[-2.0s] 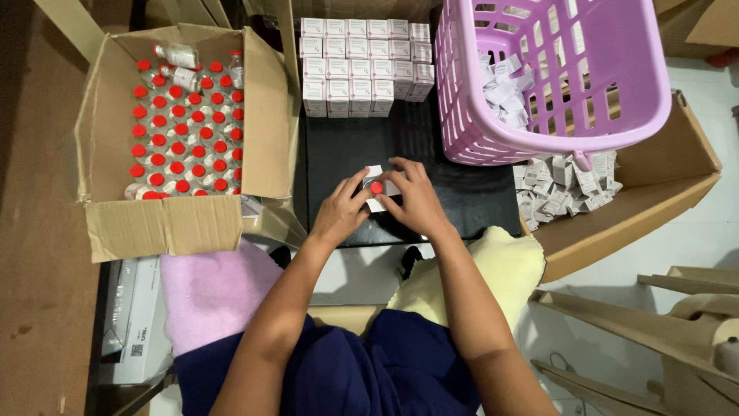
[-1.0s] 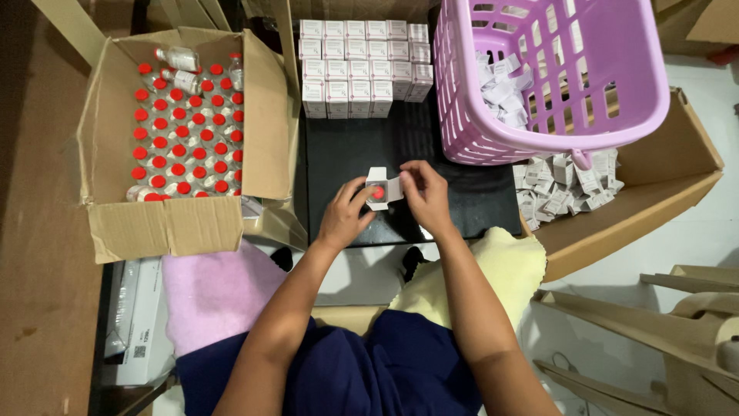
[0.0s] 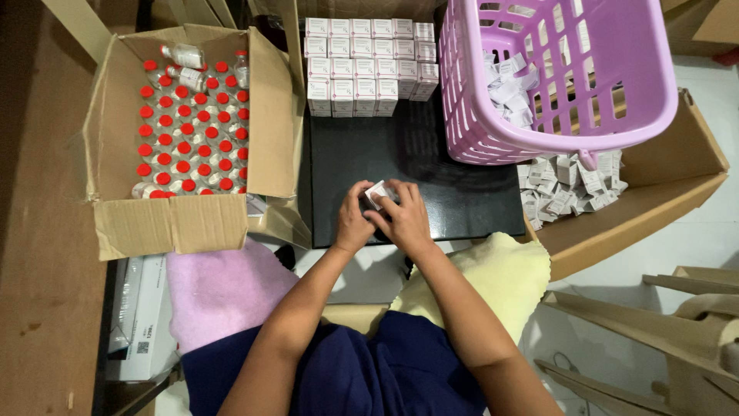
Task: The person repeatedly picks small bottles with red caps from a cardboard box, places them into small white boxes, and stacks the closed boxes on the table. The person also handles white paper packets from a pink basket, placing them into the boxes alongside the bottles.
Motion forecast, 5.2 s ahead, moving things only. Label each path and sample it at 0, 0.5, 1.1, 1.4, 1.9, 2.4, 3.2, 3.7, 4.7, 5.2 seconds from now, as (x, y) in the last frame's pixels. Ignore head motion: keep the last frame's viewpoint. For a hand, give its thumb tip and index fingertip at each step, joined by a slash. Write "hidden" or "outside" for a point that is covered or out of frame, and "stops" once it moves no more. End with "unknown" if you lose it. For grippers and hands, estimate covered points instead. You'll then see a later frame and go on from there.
small white carton: (376, 195) (407, 164) (409, 110) (409, 104) (426, 109) stops
small red-capped bottle: (241, 68) (241, 68) (241, 68) (241, 68) (241, 68) (276, 89) (332, 123) hidden hidden (405, 188)
left hand: (385, 210)/(366, 183) (384, 168)/(380, 129) (370, 144)/(368, 99) (370, 145)/(367, 100) (347, 117)/(321, 57) (239, 132)/(204, 94) (224, 112)/(203, 85) (431, 183)/(432, 157) (561, 260)/(567, 241) (557, 259)/(563, 244)
right hand: (369, 214)/(375, 196) (412, 169)/(414, 160) (409, 116)/(409, 107) (408, 116)/(405, 106) (347, 119)/(351, 92) (272, 69)/(273, 50) (355, 123)/(350, 111) (405, 189)/(404, 170) (561, 230)/(561, 227) (579, 218)/(585, 217)

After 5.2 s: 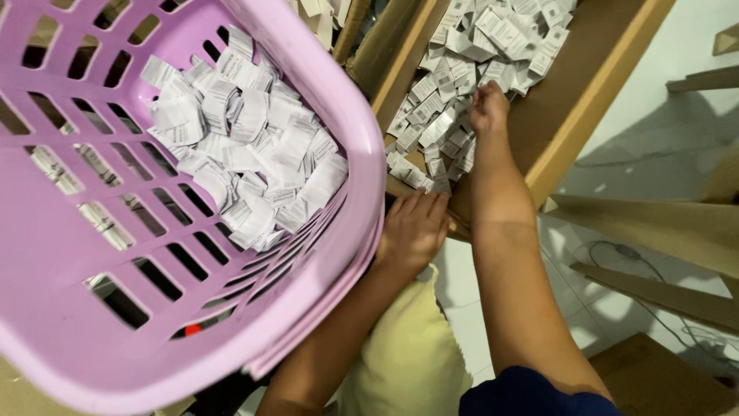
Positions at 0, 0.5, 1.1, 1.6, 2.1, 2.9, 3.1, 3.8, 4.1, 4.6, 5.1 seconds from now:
small white carton: hidden (481, 204) outside outside outside outside outside outside stops
pink plastic basket: (173, 185) (173, 185) (173, 185) (173, 185) (173, 185) (173, 185) (173, 185) (173, 185) (157, 160) (191, 196) (110, 246)
left hand: (445, 219)/(442, 193) (450, 257)/(425, 195) outside outside outside outside outside/(125, 400) (170, 405)/outside (263, 388)/(204, 382) (304, 375)/(274, 369) (293, 366)/(265, 354)
right hand: (480, 76)/(488, 66) (504, 265)/(492, 236) outside outside outside (189, 350)/(186, 346) (200, 335)/(205, 335) (168, 410)/outside (257, 381)/(236, 373) (314, 182)/(287, 156) (329, 149)/(290, 129)

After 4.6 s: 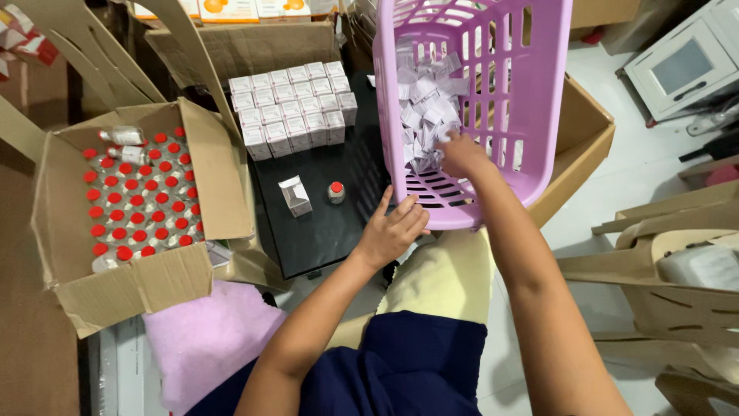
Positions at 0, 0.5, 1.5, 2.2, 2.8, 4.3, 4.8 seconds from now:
small red-capped bottle: (336, 192) (336, 192) (336, 192) (349, 206) (359, 208) (352, 201) (338, 195)
pink plastic basket: (470, 106) (457, 97) (455, 84) stops
folded white paper leaflet: hidden hidden (395, 174) (372, 193) (364, 207) (346, 205) (329, 198)
left hand: (431, 229)/(424, 213) (427, 222)/(422, 204) (362, 185)/(357, 169) (354, 206)/(344, 197) (363, 211)/(357, 201) (312, 215)/(291, 197) (317, 218)/(303, 197)
right hand: (448, 163)/(436, 148) (447, 162)/(428, 144) (409, 186)/(406, 166) (381, 193)/(386, 191) (367, 212)/(360, 197) (345, 209)/(353, 195) (336, 204)/(330, 188)

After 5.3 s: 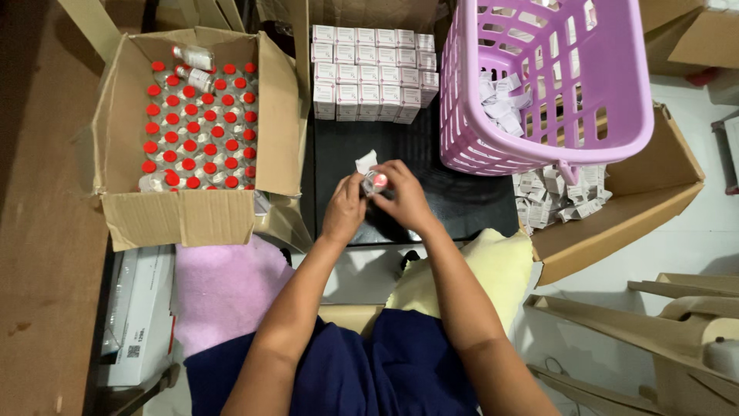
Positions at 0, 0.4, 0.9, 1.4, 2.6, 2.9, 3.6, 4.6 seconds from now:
small white carton: (368, 176) (371, 180) (378, 179) (380, 178) (382, 186) (383, 183) (433, 128) (477, 119)
left hand: (365, 199)/(361, 174) (368, 197)/(361, 175) (376, 197)/(360, 172) (378, 198)/(378, 181) (377, 199)/(368, 188) (379, 201)/(379, 184) (426, 147)/(432, 130) (335, 91)/(324, 63)
right hand: (374, 197)/(372, 171) (374, 193)/(377, 173) (387, 177)/(395, 162) (388, 181)/(390, 177) (392, 193)/(391, 189) (392, 200)/(390, 193) (425, 185)/(427, 169) (412, 191)/(413, 180)

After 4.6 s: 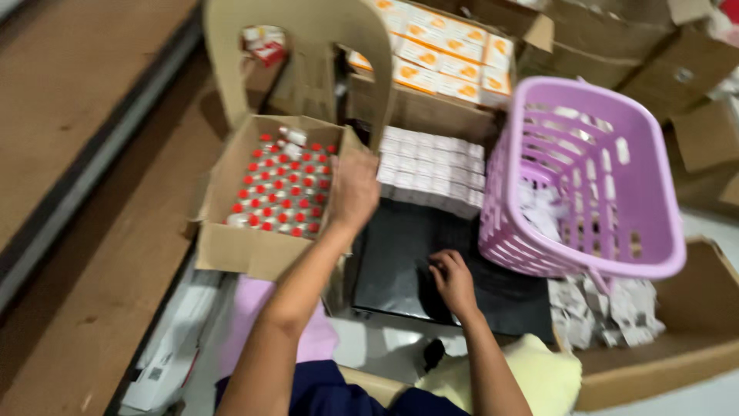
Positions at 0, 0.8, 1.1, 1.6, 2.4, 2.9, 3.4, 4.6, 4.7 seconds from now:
small red-capped bottle: (294, 135) (321, 147) (318, 150) (364, 191) (441, 261) stops
small white carton: hidden hidden hidden hidden hidden hidden hidden (497, 308) (463, 289)
left hand: (378, 181)/(373, 161) (321, 140)/(315, 130) (309, 144)/(313, 135) (431, 262)/(441, 251) (493, 288)/(498, 270) (560, 342)/(567, 340) (557, 345)/(571, 337) (503, 320)/(500, 272) (468, 295)/(460, 252)
right hand: (431, 268)/(433, 259) (412, 272)/(413, 262) (411, 272)/(410, 263) (427, 265)/(438, 245) (487, 290)/(498, 273) (553, 343)/(555, 348) (518, 328)/(524, 313) (524, 285)/(519, 278) (482, 265)/(476, 256)

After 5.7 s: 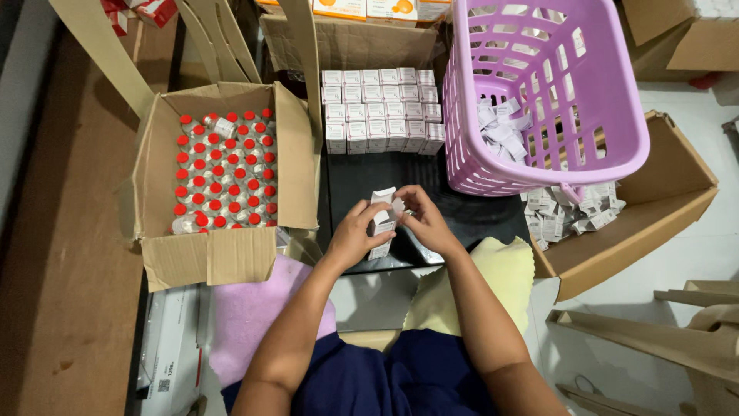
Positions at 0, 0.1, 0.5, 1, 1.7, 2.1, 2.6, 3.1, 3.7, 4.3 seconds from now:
pink plastic basket: (543, 96) (543, 96) (543, 96) (543, 96) (543, 96) (543, 96) (543, 96) (543, 96) (528, 93) (533, 133)
small red-capped bottle: (403, 215) (403, 215) (403, 215) (403, 215) (403, 215) (403, 215) (403, 202) (405, 199) (401, 206) (397, 213)
small white carton: (383, 221) (381, 220) (374, 221) (372, 237) (367, 239) (381, 225) (370, 200) (373, 197) (364, 217) (364, 217)
left hand: (393, 235)/(388, 203) (391, 236)/(382, 206) (388, 231)/(376, 202) (386, 237)/(358, 200) (375, 234)/(355, 199) (376, 249)/(373, 204) (378, 214)/(358, 191) (380, 213)/(374, 188) (468, 195)/(472, 163) (468, 255)/(478, 240)
right hand: (398, 215)/(397, 198) (400, 214)/(398, 198) (388, 214)/(383, 203) (382, 221)/(382, 215) (376, 231)/(372, 221) (391, 200)/(382, 204) (408, 195)/(411, 187) (403, 204)/(405, 188) (486, 183)/(502, 162) (504, 162)/(496, 156)

